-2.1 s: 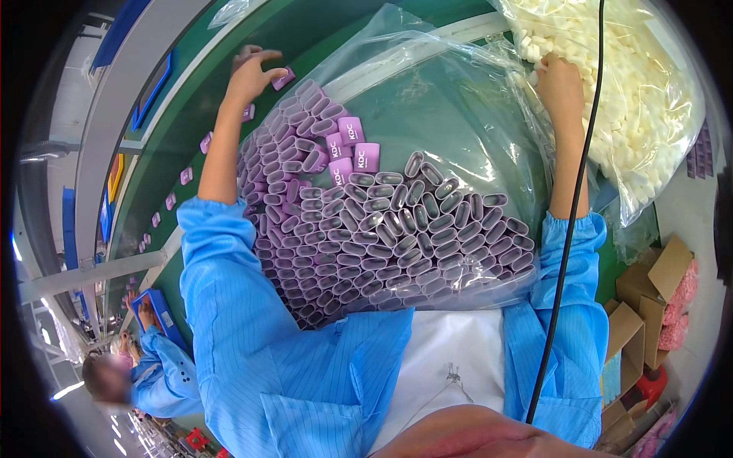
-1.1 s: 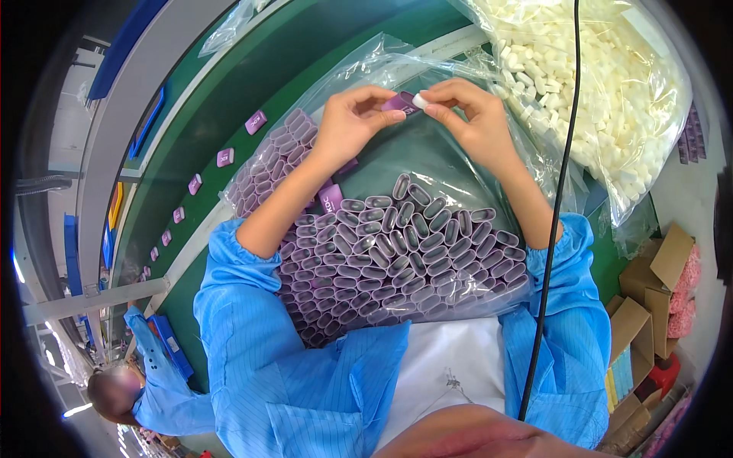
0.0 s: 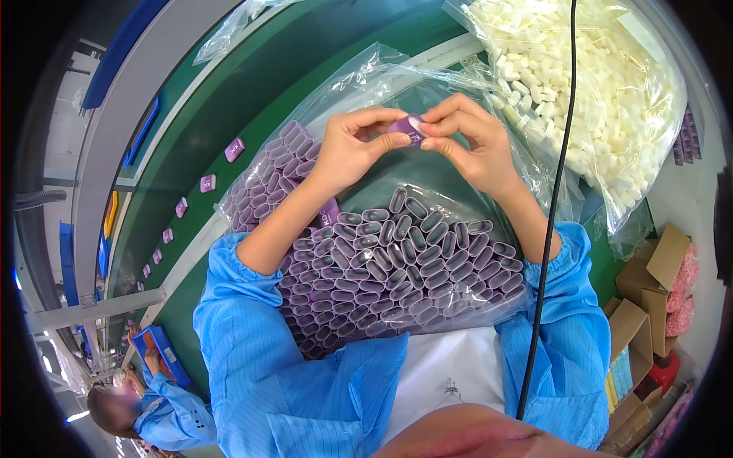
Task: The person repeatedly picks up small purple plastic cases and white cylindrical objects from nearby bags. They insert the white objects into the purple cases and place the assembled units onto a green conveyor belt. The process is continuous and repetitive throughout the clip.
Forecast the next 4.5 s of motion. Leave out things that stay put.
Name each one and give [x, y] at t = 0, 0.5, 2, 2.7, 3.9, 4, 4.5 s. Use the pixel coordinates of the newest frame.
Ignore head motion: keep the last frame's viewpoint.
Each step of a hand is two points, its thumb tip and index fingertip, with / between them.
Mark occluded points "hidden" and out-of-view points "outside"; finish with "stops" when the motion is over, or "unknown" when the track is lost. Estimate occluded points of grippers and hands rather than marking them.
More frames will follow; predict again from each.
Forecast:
purple plastic case: [408, 131] [414, 129] [214, 187] stops
purple plastic case: hidden hidden [417, 108] [421, 122] stops
white insert: hidden hidden [459, 80] [429, 109] [426, 116] stops
left hand: [406, 137]/[408, 116] [408, 139]/[410, 118] [413, 123]/[411, 98] [417, 133]/[419, 107] stops
right hand: [426, 140]/[431, 130] [420, 149]/[439, 138] [468, 88]/[468, 78] [439, 125]/[441, 113] [445, 127]/[444, 116] [445, 129]/[444, 119] [434, 140]/[433, 120]

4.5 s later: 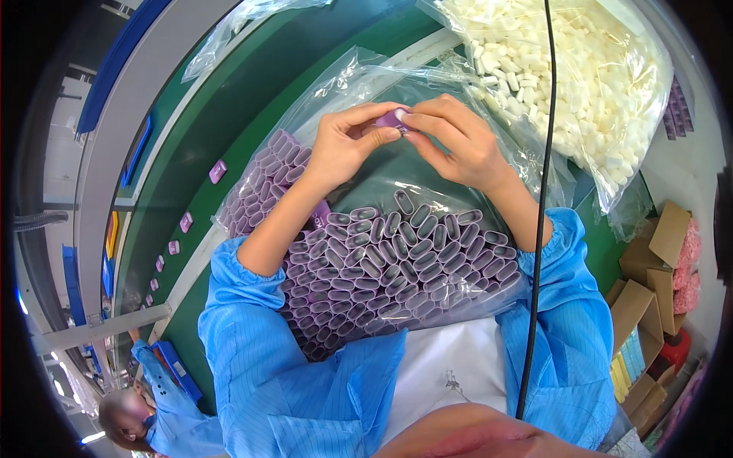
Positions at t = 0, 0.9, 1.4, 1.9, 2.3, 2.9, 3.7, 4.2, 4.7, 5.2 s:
purple plastic case: [392, 121] [197, 212] stops
purple plastic case: [404, 203] [404, 203] [404, 203] [404, 203] [408, 205] [397, 112] [391, 113] [273, 88] [250, 136] [250, 136]
purple plastic case: hidden hidden [327, 172] [327, 172] [327, 172] [327, 172] [327, 172] [327, 172] [327, 172] [392, 124]
white insert: hidden hidden hidden hidden hidden hidden hidden hidden [508, 84] [403, 118]
left hand: [395, 132]/[399, 106] [376, 166]/[382, 153] [266, 122]/[257, 118] [257, 124]/[246, 113] [397, 204]/[421, 195] [400, 120]/[398, 99] [390, 115]/[393, 95] [281, 88]/[278, 82] [325, 176]/[341, 156] [390, 134]/[391, 119]
right hand: [413, 135]/[409, 116] [499, 68]/[499, 63] [490, 68]/[492, 58] [483, 68]/[487, 58] [489, 63]/[493, 54] [418, 105]/[416, 97] [415, 122]/[421, 113] [501, 72]/[502, 66] [504, 85]/[510, 77] [412, 119]/[413, 114]

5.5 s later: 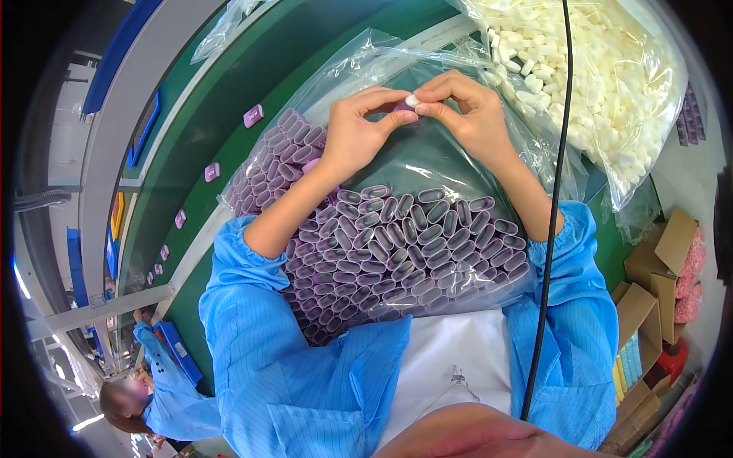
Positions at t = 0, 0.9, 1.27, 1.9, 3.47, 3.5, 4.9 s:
purple plastic case: [405, 108] [405, 106] [413, 112] hidden [207, 187] stops
purple plastic case: hidden hidden hidden hidden [411, 98] [410, 99] [281, 78]
left hand: [409, 115]/[409, 98] [403, 114]/[410, 93] [407, 116]/[414, 97] [293, 73]/[289, 54] [409, 102]/[412, 83] [408, 99]/[411, 81] [280, 75]/[279, 72]
right hand: [424, 106]/[421, 98] [424, 120]/[422, 102] [419, 125]/[427, 111] [513, 57]/[526, 62] [504, 65]/[508, 64] [509, 61]/[512, 61] [519, 59]/[527, 57]

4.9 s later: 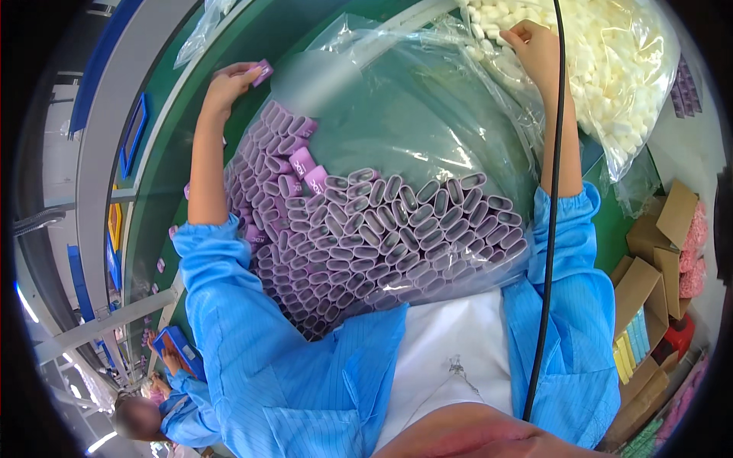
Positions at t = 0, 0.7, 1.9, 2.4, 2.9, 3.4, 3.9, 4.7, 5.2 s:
purple plastic case: [261, 72] [193, 185] stops
purple plastic case: [427, 191] [433, 184] [398, 62] [400, 64] [271, 48] [238, 106] stops
purple plastic case: hidden hidden [433, 165] [433, 165] [433, 165] [433, 165] [425, 109] [399, 73] [404, 69]
white insert: hidden [509, 36] [410, 48] hidden hidden hidden hidden hidden hidden
left hand: [262, 69]/[261, 66] [423, 181]/[425, 160] [388, 72]/[391, 52] [393, 73]/[396, 52] [266, 55]/[268, 49] [403, 129]/[413, 107] [440, 120]/[446, 105] [419, 84]/[417, 62] [411, 69]/[417, 53]
right hand: [503, 33]/[512, 31] [498, 33]/[502, 26] [423, 64]/[422, 54] [417, 77]/[413, 50] [502, 34]/[501, 19] [525, 51]/[520, 45] [533, 54]/[530, 54] [424, 72]/[421, 61] [428, 72]/[431, 63]

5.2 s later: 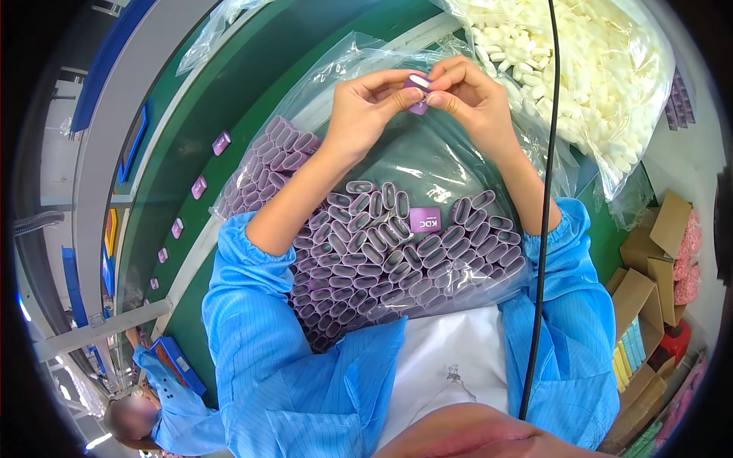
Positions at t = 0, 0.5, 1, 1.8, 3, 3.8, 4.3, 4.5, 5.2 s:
purple plastic case: [417, 95] [252, 102] [213, 187] stops
purple plastic case: [462, 211] [462, 211] [457, 196] [418, 93] [248, 111] [211, 180] stops
purple plastic case: [482, 199] [482, 199] [482, 199] [482, 199] [482, 199] [415, 67] [430, 75] [435, 76] [435, 71]
white insert: hidden hidden [522, 59] [431, 81] hidden hidden hidden hidden hidden
left hand: [416, 91]/[422, 75] [249, 90]/[236, 79] [460, 197]/[453, 170] [411, 99]/[414, 79] [246, 94]/[238, 78] [412, 72]/[406, 52] [425, 84]/[419, 64] stops
right hand: [433, 95]/[436, 86] [521, 71]/[541, 77] [512, 61]/[518, 52] [441, 90]/[441, 84] [496, 67]/[497, 59] [451, 77]/[450, 65] [451, 73]/[452, 70] [452, 78]/[457, 76] [439, 81]/[452, 74]

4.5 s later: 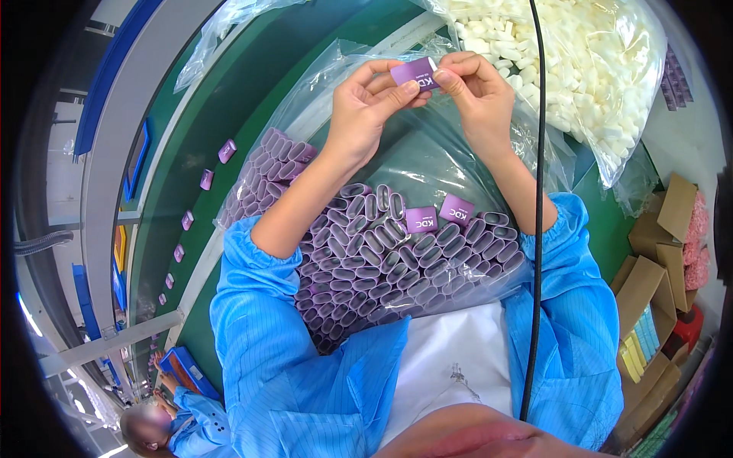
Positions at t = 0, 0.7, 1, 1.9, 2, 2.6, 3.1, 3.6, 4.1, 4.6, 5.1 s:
purple plastic case: [413, 77] [413, 71] [410, 77] [241, 144] stops
purple plastic case: [456, 210] [456, 210] [456, 210] [460, 210] [460, 208] [400, 91] [384, 89] [394, 88] [401, 86] [401, 90] [273, 68]
white insert: hidden hidden hidden hidden hidden [427, 78] [432, 80] [402, 76] [410, 78] [406, 78] hidden
left hand: [414, 85]/[408, 67] [415, 85]/[404, 69] [404, 85]/[396, 74] [453, 211]/[463, 183] [454, 211]/[463, 189] [409, 99]/[399, 84] [394, 96]/[387, 85] [405, 100]/[397, 80] [409, 97]/[404, 77] [410, 100]/[405, 81] [279, 70]/[274, 65]
right hand: [436, 76]/[441, 73] [423, 80]/[436, 72] [419, 83]/[428, 73] [498, 72]/[497, 63] [495, 73]/[495, 65] [450, 71]/[448, 63] [435, 78]/[435, 71] [411, 81]/[408, 73] [426, 82]/[418, 74] [428, 96]/[423, 89] [505, 47]/[511, 47]

